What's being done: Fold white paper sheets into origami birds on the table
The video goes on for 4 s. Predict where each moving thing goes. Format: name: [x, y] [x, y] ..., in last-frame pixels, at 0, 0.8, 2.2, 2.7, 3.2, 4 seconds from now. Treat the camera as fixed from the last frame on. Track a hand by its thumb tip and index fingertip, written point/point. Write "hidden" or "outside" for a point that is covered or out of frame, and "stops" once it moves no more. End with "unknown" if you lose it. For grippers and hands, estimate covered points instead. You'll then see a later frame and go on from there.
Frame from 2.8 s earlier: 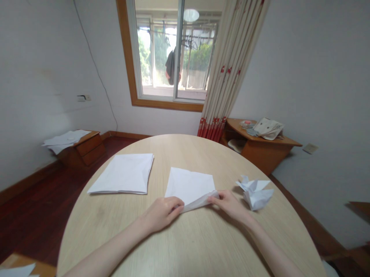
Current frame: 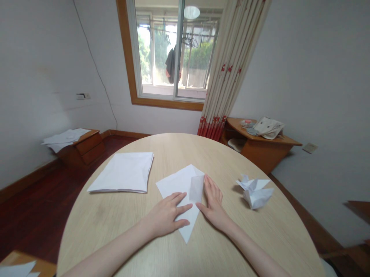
white paper sheet: [185, 194] [179, 192] stops
left hand: [188, 224]/[193, 205] [185, 214]/[190, 205] [181, 211]/[189, 204] [181, 211]/[189, 204] [181, 212]/[189, 205] [189, 219]/[185, 206]
right hand: [197, 201]/[205, 176] [199, 198]/[198, 187] [196, 215]/[198, 222] [196, 230]/[199, 235] [196, 240]/[199, 246] [197, 201]/[199, 209]

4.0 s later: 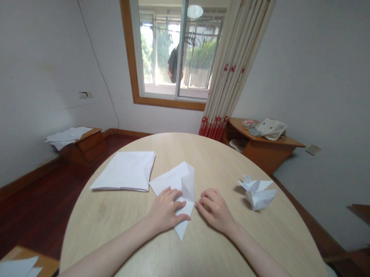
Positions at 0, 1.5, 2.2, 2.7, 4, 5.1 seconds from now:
white paper sheet: [179, 192] [185, 188] [186, 185] [188, 186] [190, 190] [191, 190]
left hand: [190, 219]/[187, 206] [184, 229]/[191, 205] [185, 206]/[187, 193] [180, 196]/[179, 183] [181, 201]/[182, 176] [180, 201]/[180, 174]
right hand: [199, 201]/[201, 209] [205, 196]/[201, 198] [206, 196]/[205, 203] [200, 202]/[202, 206] [192, 204]/[194, 209] [192, 206]/[193, 208]

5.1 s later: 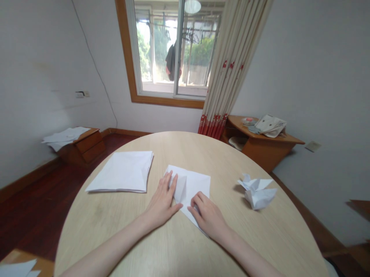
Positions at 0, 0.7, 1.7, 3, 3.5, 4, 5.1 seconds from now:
left hand: [179, 202]/[178, 175] [179, 203]/[179, 175] [179, 204]/[177, 174] [180, 203]/[176, 173] [180, 201]/[178, 176] [178, 201]/[190, 186] [180, 197]/[176, 197]
right hand: [191, 207]/[192, 208] [184, 211]/[188, 212] [201, 227]/[205, 230] [212, 239]/[213, 239] [194, 212]/[196, 211] [191, 211]/[187, 197] [193, 206]/[185, 198]

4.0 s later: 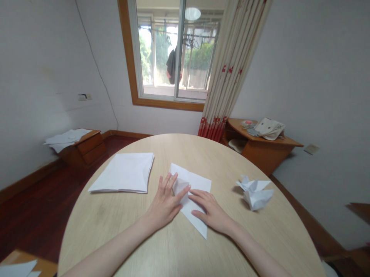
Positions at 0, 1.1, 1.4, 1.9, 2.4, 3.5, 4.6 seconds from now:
white paper sheet: [190, 195] [187, 194] [184, 196] [182, 195] [184, 196] [188, 197] [191, 193]
left hand: [178, 201]/[189, 186] [180, 197]/[176, 197] [178, 196]/[175, 201] [180, 205]/[177, 208] [183, 213]/[178, 206] [173, 198]/[176, 196] [188, 234]/[182, 213]
right hand: [190, 211]/[187, 197] [192, 206]/[185, 199] [192, 206]/[185, 199] [192, 206]/[185, 197] [191, 208]/[187, 195] [194, 223]/[188, 202] [195, 244]/[189, 200]

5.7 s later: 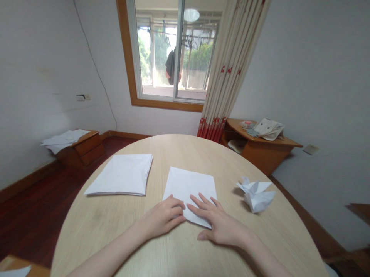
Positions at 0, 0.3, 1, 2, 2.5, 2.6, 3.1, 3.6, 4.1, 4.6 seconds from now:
white paper sheet: [190, 193] [191, 193] [192, 192] [188, 193] [187, 194] [187, 194] [185, 198] [184, 199] [182, 199] [180, 196]
left hand: [184, 218]/[185, 221] [183, 213]/[184, 217] [180, 208]/[181, 211] [179, 210]/[179, 213] [179, 213]/[182, 206] [179, 213]/[182, 206] [182, 218]/[188, 209] [187, 228]/[192, 214] [187, 230]/[191, 210] [185, 228]/[189, 206]
right hand: [199, 243]/[187, 205] [207, 240]/[188, 209] [205, 210]/[202, 207] [194, 204]/[201, 182] [194, 203]/[201, 182] [194, 203]/[202, 182] [197, 200]/[203, 181] [198, 198]/[203, 179] [197, 196]/[203, 179] [201, 195]/[202, 191]

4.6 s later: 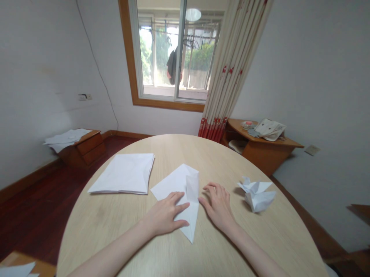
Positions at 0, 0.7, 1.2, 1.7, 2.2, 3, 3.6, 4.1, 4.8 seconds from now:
left hand: [187, 226]/[190, 205] [186, 225]/[189, 203] [185, 217]/[190, 204] [184, 217]/[190, 203] [184, 217]/[190, 204] [184, 217]/[190, 205] [186, 220]/[190, 209] [192, 244]/[191, 209] [193, 250]/[196, 210]
right hand: [202, 194]/[203, 190] [200, 198]/[203, 206] [199, 205]/[201, 212] [199, 220]/[201, 225] [200, 237]/[202, 241] [192, 245]/[201, 242] [199, 200]/[194, 199] [201, 199]/[193, 186] [204, 194]/[200, 189]

